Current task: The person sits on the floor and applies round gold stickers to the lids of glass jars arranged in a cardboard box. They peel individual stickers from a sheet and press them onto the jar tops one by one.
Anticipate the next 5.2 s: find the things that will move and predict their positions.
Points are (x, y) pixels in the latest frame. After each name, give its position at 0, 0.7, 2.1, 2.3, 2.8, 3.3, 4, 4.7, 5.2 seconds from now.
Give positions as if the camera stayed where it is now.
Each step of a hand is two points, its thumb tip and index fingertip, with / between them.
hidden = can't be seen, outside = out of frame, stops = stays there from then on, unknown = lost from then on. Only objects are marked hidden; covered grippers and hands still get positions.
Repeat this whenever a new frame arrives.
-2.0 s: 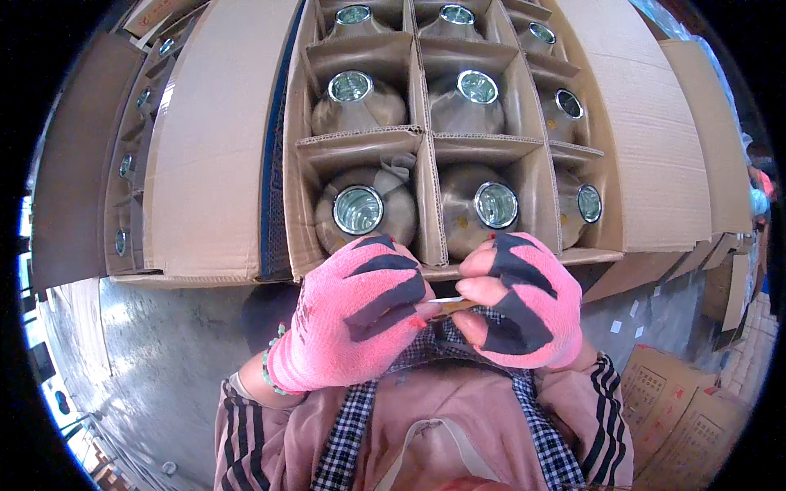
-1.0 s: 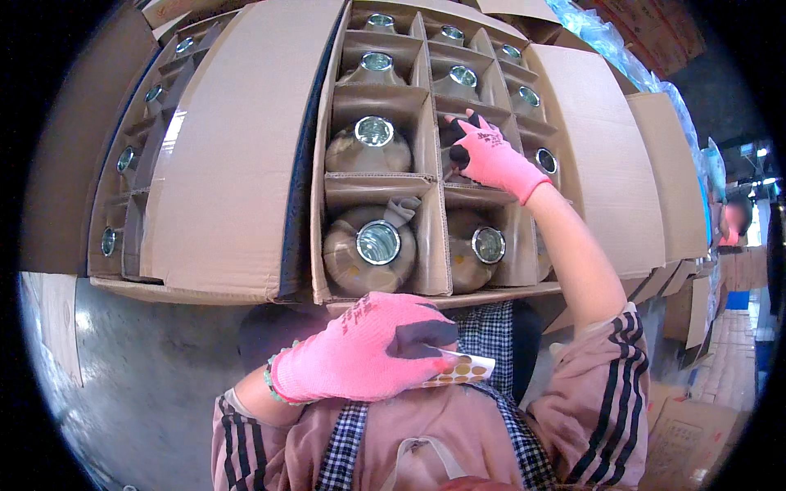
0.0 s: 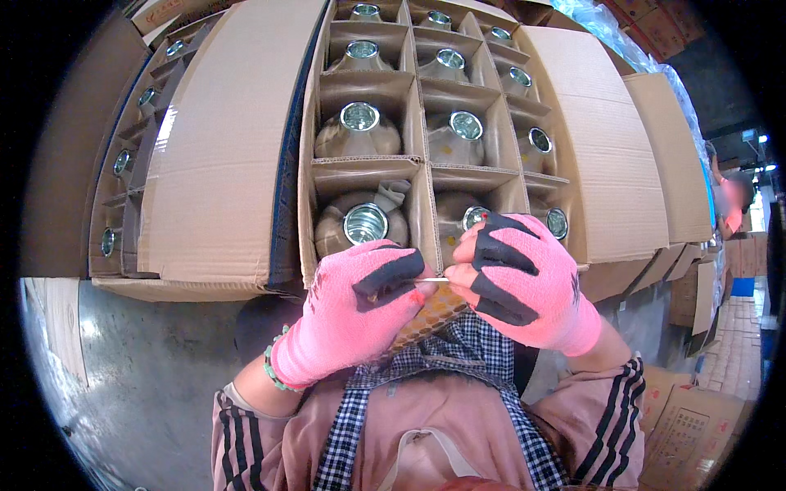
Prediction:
sheet of round gold stickers: (432, 312) (414, 324) (403, 296) (441, 263) (449, 290) (427, 295) (405, 302) (399, 301) (415, 271)
left hand: (423, 294)/(417, 271) (420, 292)/(411, 268) (414, 251)/(411, 233) (410, 256)/(403, 215) (411, 267)/(411, 256) (407, 268)/(402, 246) (389, 228)/(400, 222) (405, 231)/(411, 231) (394, 215)/(399, 210)
right hand: (469, 290)/(463, 270) (474, 296)/(463, 280) (441, 259)/(449, 218) (471, 247)/(486, 232) (485, 271)/(490, 249) (473, 269)/(472, 248) (375, 50)/(379, 40) (357, 49)/(359, 34) (434, 203)/(443, 187)

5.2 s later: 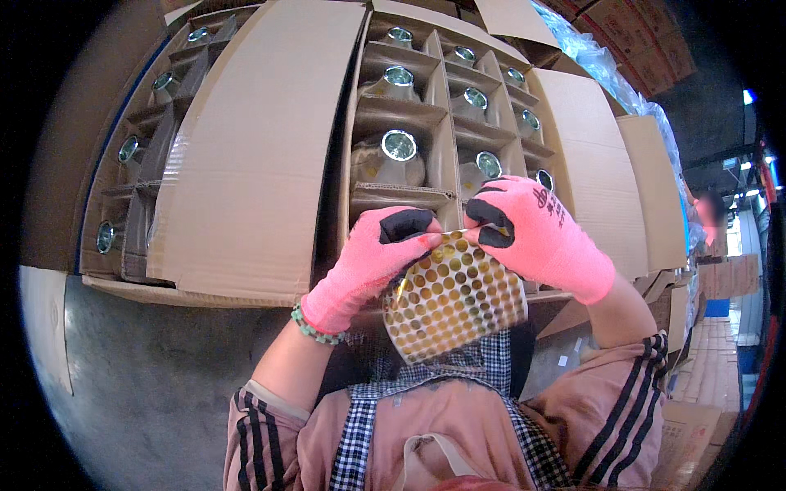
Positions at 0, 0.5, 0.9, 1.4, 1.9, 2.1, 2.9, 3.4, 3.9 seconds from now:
sheet of round gold stickers: (454, 295) (448, 289) (445, 290) (451, 279) (448, 279) (450, 278) (475, 288) (465, 295) (464, 299)
left hand: (437, 244)/(437, 239) (438, 247)/(433, 237) (434, 243)/(431, 235) (438, 237)/(438, 237) (437, 236)/(434, 238) (437, 232)/(434, 234) (447, 276)/(441, 249) (449, 282)/(442, 269) (452, 282)/(444, 267)
right hand: (477, 237)/(485, 224) (472, 243)/(477, 225) (471, 241)/(468, 229) (471, 95)/(477, 88) (463, 101)/(454, 89) (469, 75)/(477, 67) (509, 265)/(524, 250) (507, 277)/(510, 252) (498, 279)/(494, 262)

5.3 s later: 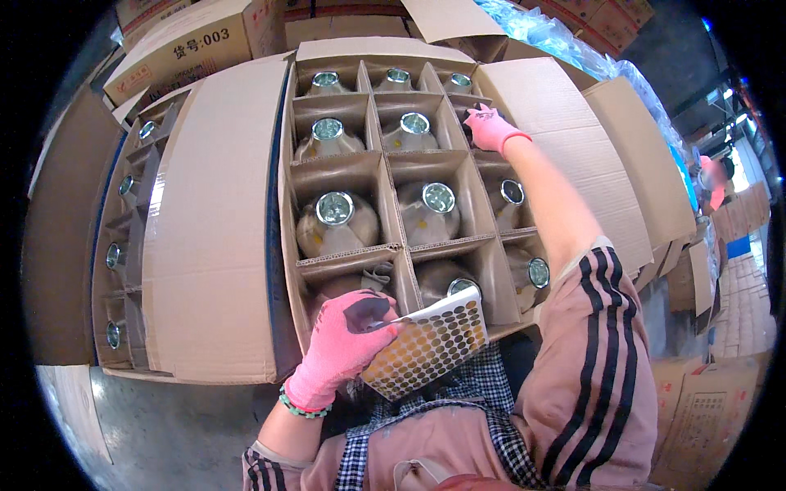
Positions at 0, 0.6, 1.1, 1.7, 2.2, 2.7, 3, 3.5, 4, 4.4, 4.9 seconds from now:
sheet of round gold stickers: (427, 345) (427, 352) (421, 357) (425, 373) (425, 317) (379, 296) (379, 297) (387, 285) (403, 257) (413, 222) (416, 231)
left hand: (398, 329)/(393, 325) (401, 322)/(393, 317) (404, 337)/(396, 321) (407, 343)/(400, 335) (388, 261)/(389, 256) (348, 243)/(353, 231) (349, 250)/(356, 238) (355, 240)/(358, 229) (359, 203)/(365, 193) (366, 185)/(367, 173) (372, 196)/(373, 183)
right hand: (476, 135)/(467, 126) (452, 297)/(455, 268) (446, 332)/(448, 314) (455, 350)/(442, 340) (537, 137)/(536, 126) (474, 89)/(484, 80) (452, 94)/(454, 82) (458, 82)/(455, 68) (397, 194)/(410, 172) (433, 176)/(448, 156) (423, 184)/(438, 169)

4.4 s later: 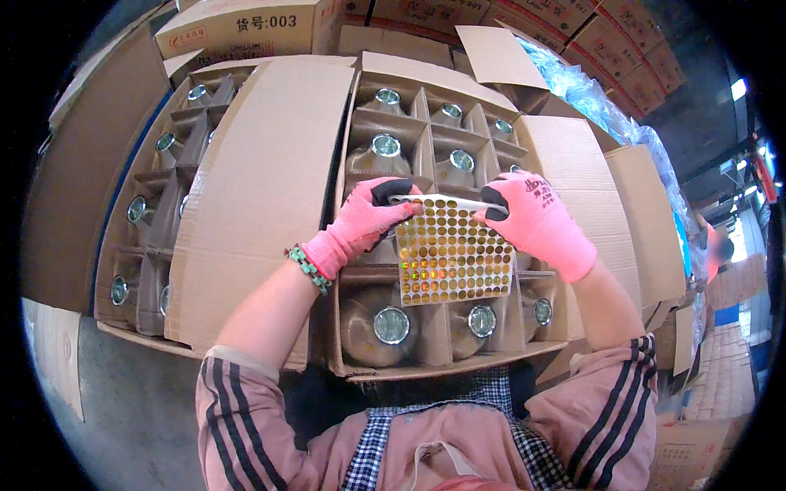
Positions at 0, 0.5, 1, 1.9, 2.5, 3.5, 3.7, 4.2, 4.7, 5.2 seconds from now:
sheet of round gold stickers: (454, 250) (456, 259) (454, 269) (449, 263) (442, 259) (443, 251) (442, 251) (440, 251) (445, 255) (435, 264)
left hand: (419, 210)/(419, 198) (424, 220)/(424, 208) (423, 225)/(422, 220) (415, 215)/(415, 215) (418, 212)/(415, 212) (416, 199)/(416, 195) (416, 201)/(416, 196) (415, 200)/(415, 195) (420, 205)/(422, 203) (428, 214)/(427, 215)
right hand: (481, 215)/(495, 200) (472, 220)/(486, 210) (466, 228)/(476, 217) (465, 180)/(467, 169) (437, 121)/(438, 111) (439, 205)/(448, 192) (438, 205)/(443, 193) (443, 204)/(444, 194) (412, 106)/(413, 98) (374, 104)/(375, 97)

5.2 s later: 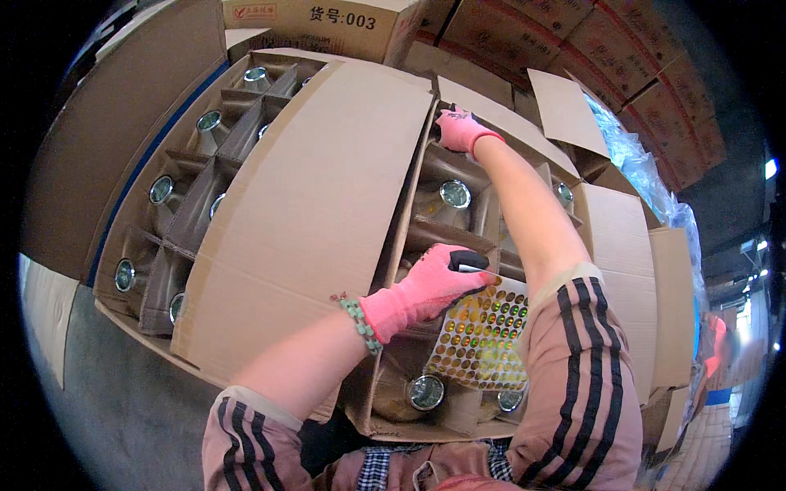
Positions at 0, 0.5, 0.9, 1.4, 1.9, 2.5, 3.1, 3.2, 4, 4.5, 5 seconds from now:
sheet of round gold stickers: (484, 334) (493, 330) (493, 322) (287, 296) (195, 360) (463, 470) (94, 237) (97, 236) (79, 343) (107, 319) (114, 317)
large cardboard box flap: (309, 215) (309, 215) (309, 215) (309, 215) (327, 191) (508, 305) (450, 275) stops
large cardboard box flap: (111, 135) (111, 135) (111, 135) (111, 135) (111, 135) (111, 135) (99, 125) (99, 142) (108, 170) stops
left hand: (489, 282)/(485, 281) (489, 276)/(486, 272) (484, 262)/(483, 258) (170, 269)/(184, 259) (83, 411)/(87, 393) (436, 473)/(433, 453) (65, 266)/(69, 251) (66, 269)/(71, 251) (63, 305)/(67, 318) (70, 324)/(75, 322) (78, 302)/(84, 300)
right hand: (442, 137)/(443, 129) (460, 116)/(479, 97) (575, 384)/(599, 362) (546, 430)/(568, 412) (549, 435)/(570, 418) (525, 450)/(533, 427) (388, 443)/(424, 403) (358, 438)/(396, 387) (352, 424)/(391, 377) (320, 422)/(345, 393) (319, 415)/(339, 401)

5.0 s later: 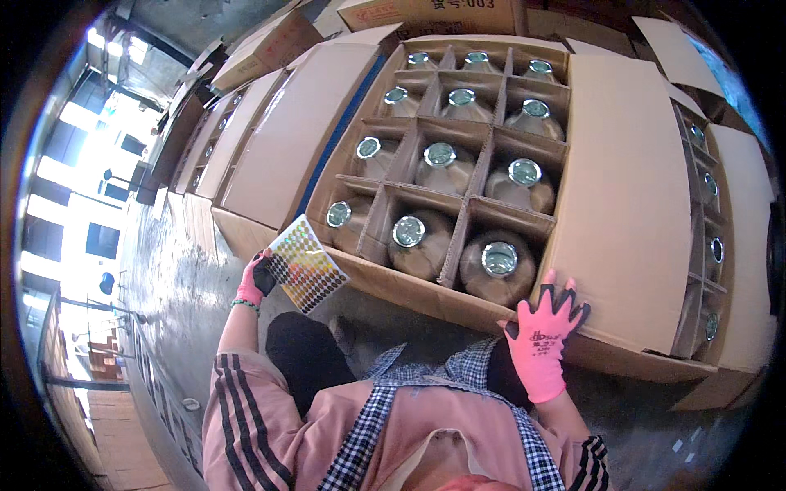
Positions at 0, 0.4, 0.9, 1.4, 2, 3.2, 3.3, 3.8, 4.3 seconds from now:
sheet of round gold stickers: (305, 264) (306, 276) (352, 254) (332, 296) (345, 310) (337, 302) (335, 298) (350, 312) (360, 313)
left hand: (265, 253)/(272, 252) (269, 256)/(277, 256) (326, 248)/(339, 244) (317, 283)/(327, 281) (333, 312)/(343, 298) (331, 307)/(337, 296) (332, 306)/(338, 297) (339, 296)/(346, 297) (343, 297)/(349, 300)
right hand: (506, 326)/(526, 312) (516, 329)/(539, 313) (339, 282)/(361, 236) (338, 314)/(359, 317) (347, 328)/(355, 318) (338, 317)/(342, 301) (339, 318)/(339, 299) (366, 299)/(372, 288) (510, 276)/(506, 266)

